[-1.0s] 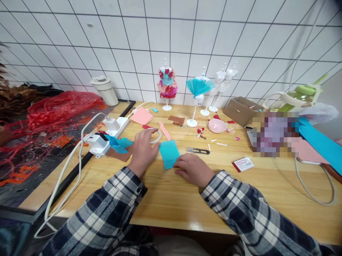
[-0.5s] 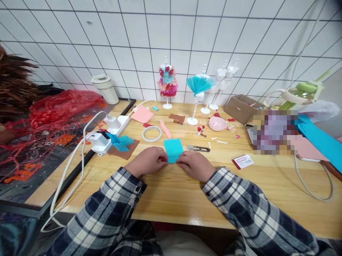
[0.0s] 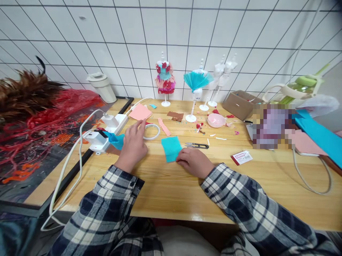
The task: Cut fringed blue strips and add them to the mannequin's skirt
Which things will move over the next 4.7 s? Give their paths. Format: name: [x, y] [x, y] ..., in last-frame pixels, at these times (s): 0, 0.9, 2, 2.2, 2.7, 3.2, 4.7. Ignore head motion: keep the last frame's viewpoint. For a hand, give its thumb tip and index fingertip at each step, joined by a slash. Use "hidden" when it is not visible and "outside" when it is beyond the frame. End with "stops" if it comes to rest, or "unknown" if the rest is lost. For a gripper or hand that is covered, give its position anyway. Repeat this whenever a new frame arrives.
blue crepe paper piece: [172, 149] [173, 148] [176, 152] [175, 152] [176, 154] [175, 152] [176, 155]
black thread snips: [198, 146] [198, 146] [198, 146] [198, 146] [188, 145] [200, 146] [200, 146]
left hand: [149, 141]/[153, 131] [172, 160]/[173, 162] stops
right hand: [178, 161]/[176, 163] [179, 159]/[177, 160] [179, 159]/[180, 161] [183, 159]/[182, 159] [189, 154]/[185, 156] [183, 161]/[182, 161] [180, 161]/[181, 163]

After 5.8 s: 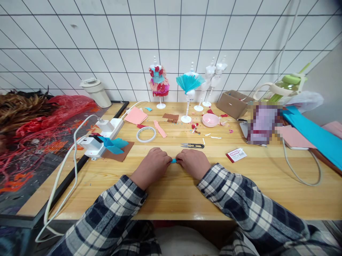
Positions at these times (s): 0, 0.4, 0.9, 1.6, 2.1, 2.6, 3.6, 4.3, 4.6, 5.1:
blue crepe paper piece: [174, 161] [173, 162] [177, 162] [173, 148] [168, 148] [165, 152] [169, 159] [173, 161] [172, 162] [171, 159]
black thread snips: [193, 146] [193, 146] [193, 146] [193, 146] [193, 146] [192, 146] [176, 147] stops
left hand: [169, 163]/[169, 165] [168, 162]/[168, 164] [168, 161]/[169, 161] [175, 153]/[175, 148] [165, 145]/[166, 142] [166, 141]/[166, 142] [175, 149]/[175, 152] [179, 153]/[178, 155] [178, 154]/[178, 155] [176, 152]/[178, 153]
right hand: [177, 161]/[179, 163] [178, 161]/[178, 161] [173, 165]/[171, 156] [174, 151]/[173, 152] [172, 152]/[171, 148] [205, 147]/[204, 146] [197, 144]/[196, 145] [177, 153]/[178, 155] stops

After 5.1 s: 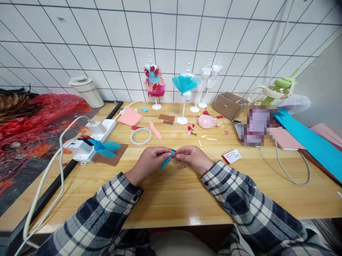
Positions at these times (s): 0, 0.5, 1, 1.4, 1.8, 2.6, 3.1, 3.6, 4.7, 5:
blue crepe paper piece: [167, 161] [174, 166] [164, 171] [164, 169] [164, 168] [166, 159] [164, 156] [168, 152] [170, 148] [171, 150]
left hand: [172, 155]/[174, 156] [170, 166]/[171, 168] [172, 160]/[170, 163] [173, 159]/[172, 159] [172, 158]/[172, 158] [169, 155]/[171, 156] [171, 157]/[169, 152] [172, 158]/[169, 140] [163, 145]/[161, 136] [167, 147]/[163, 139]
right hand: [174, 158]/[173, 156] [174, 162]/[175, 165] [174, 159]/[175, 163] [175, 158]/[174, 159] [174, 158]/[173, 158] [175, 153]/[176, 155] [173, 158]/[172, 158] [172, 156]/[173, 155] [171, 159]/[169, 152] [171, 161]/[170, 153]

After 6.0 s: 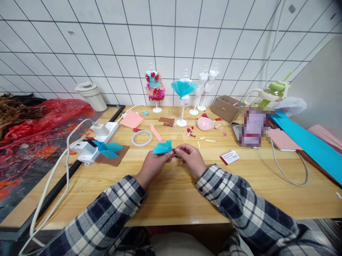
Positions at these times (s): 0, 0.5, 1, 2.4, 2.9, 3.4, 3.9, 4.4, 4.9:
blue crepe paper piece: [163, 148] [170, 146] [171, 146] [176, 162] [172, 149] [172, 147] [173, 147] [186, 140] [191, 136]
left hand: [175, 153]/[174, 151] [175, 156]/[175, 157] [173, 155]/[173, 157] [170, 159]/[173, 178] [175, 157]/[174, 152] [173, 154]/[172, 149] [174, 155]/[171, 146] [165, 143]/[161, 139] [191, 101]/[182, 97]
right hand: [175, 149]/[176, 150] [174, 153]/[176, 154] [178, 147]/[180, 150] [175, 165]/[177, 161] [175, 153]/[178, 152] [176, 150]/[177, 149] [173, 155]/[172, 150] [182, 146]/[183, 146] [188, 140]/[187, 141]

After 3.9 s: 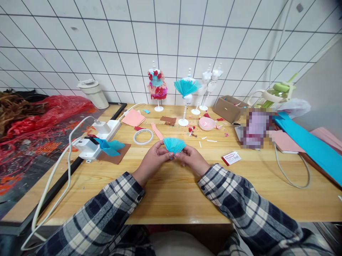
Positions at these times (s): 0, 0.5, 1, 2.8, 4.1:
blue crepe paper piece: [174, 145] [188, 138] [193, 135] [178, 107] [162, 124]
mini mannequin with blue paper skirt: [187, 95] [187, 95] [186, 91] [165, 115] [153, 132]
left hand: [176, 153]/[172, 144] [166, 141]/[163, 137] [193, 100]/[184, 95] [175, 118]/[172, 128] [155, 135]/[164, 154]
right hand: [175, 153]/[174, 149] [184, 145]/[185, 144] [190, 139]/[189, 140] [173, 110]/[176, 117] [197, 122]/[199, 102]

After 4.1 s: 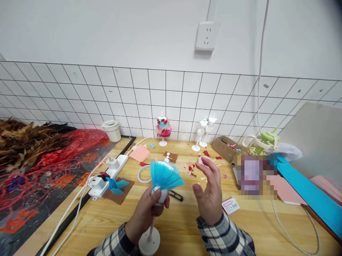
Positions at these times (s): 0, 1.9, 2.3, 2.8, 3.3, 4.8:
mini mannequin with blue paper skirt: [160, 192] [145, 196] [188, 149] [190, 141] stops
loose blue crepe paper sheets: [116, 186] [116, 186] [116, 186] [116, 186] [116, 186] [158, 215]
left hand: [161, 189]/[166, 205] [133, 185]/[150, 201] [151, 210]/[152, 202] [149, 227]/[150, 230] [145, 223]/[147, 225] [157, 210]/[154, 205]
right hand: [192, 186]/[194, 166] [145, 237]/[144, 236] [179, 172]/[177, 173] [185, 157]/[183, 157] [190, 162]/[192, 154] [160, 222]/[160, 206]

